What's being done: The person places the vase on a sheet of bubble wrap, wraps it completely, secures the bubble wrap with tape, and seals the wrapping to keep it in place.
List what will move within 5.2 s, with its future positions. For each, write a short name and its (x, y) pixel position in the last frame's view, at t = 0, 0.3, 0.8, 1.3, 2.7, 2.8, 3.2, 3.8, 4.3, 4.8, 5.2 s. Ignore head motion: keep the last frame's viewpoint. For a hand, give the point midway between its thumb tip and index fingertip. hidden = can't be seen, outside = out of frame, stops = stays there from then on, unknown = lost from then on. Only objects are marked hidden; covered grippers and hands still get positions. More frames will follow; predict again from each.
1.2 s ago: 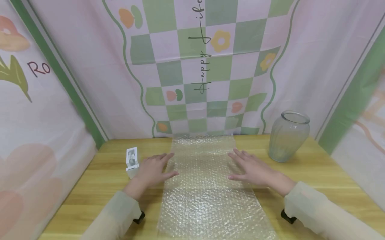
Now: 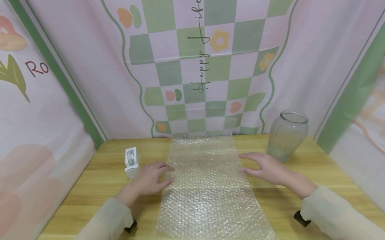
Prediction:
left hand: (182, 175) (183, 182) (184, 193) (184, 201) (185, 205) unknown
right hand: (248, 162) (254, 161) (265, 157) (280, 149) (311, 124) (310, 124) (309, 123) (303, 124) (303, 129) stops

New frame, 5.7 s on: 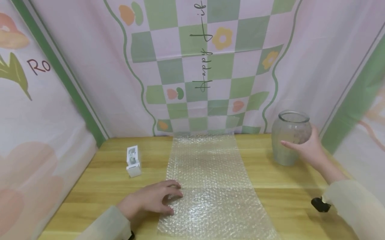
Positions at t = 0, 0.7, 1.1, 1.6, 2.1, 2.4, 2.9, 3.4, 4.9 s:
ribbed glass vase: (290, 139) (285, 147) (279, 152) (269, 160) (259, 166) (254, 168) (243, 173) (232, 178) (212, 190)
left hand: (186, 205) (186, 205) (186, 205) (186, 205) (186, 205) (186, 203) (190, 198) (193, 182) (212, 181)
right hand: (306, 131) (297, 136) (286, 142) (274, 152) (264, 160) (258, 164) (248, 171) (238, 177) (216, 192)

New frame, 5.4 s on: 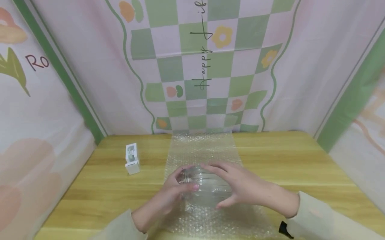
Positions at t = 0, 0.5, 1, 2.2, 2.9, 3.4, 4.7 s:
ribbed glass vase: (209, 186) (211, 187) (212, 191) (209, 199) stops
left hand: (205, 176) (199, 178) (200, 183) (200, 193) (199, 193) (200, 192) (215, 198)
right hand: (217, 187) (233, 187) (235, 189) (231, 198) (231, 197) (233, 198) (235, 205)

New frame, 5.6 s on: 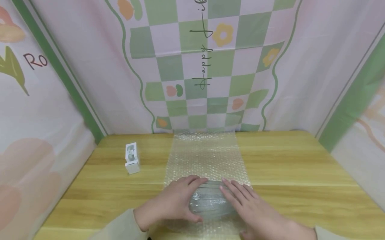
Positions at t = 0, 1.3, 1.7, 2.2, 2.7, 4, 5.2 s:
sheet of bubble wrap: (208, 182) (205, 178) stops
right hand: (236, 211) (233, 198) (232, 197) (231, 195) (231, 193) stops

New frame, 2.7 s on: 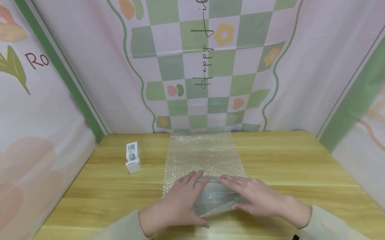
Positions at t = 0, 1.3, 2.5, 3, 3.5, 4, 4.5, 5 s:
left hand: (218, 199) (213, 195) (212, 195) (212, 193) (210, 192) (210, 190) (210, 189) (210, 186)

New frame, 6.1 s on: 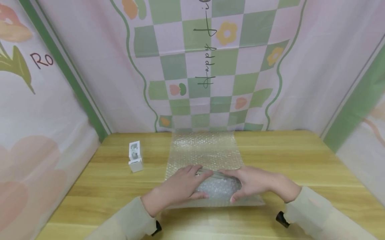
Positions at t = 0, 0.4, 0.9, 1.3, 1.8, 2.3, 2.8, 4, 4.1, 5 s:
ribbed glass vase: (213, 188) (213, 187) (213, 187) (213, 186) (212, 186) (212, 184) (212, 183) (211, 181) (212, 180) (211, 177)
left hand: (219, 183) (219, 182) (215, 188) (214, 186) (214, 184) (214, 181) (215, 179) (214, 178) (214, 180) (210, 183)
right hand: (232, 185) (231, 184) (231, 184) (233, 182) (250, 163) (233, 184) (231, 187) (231, 182) (231, 182) (230, 179)

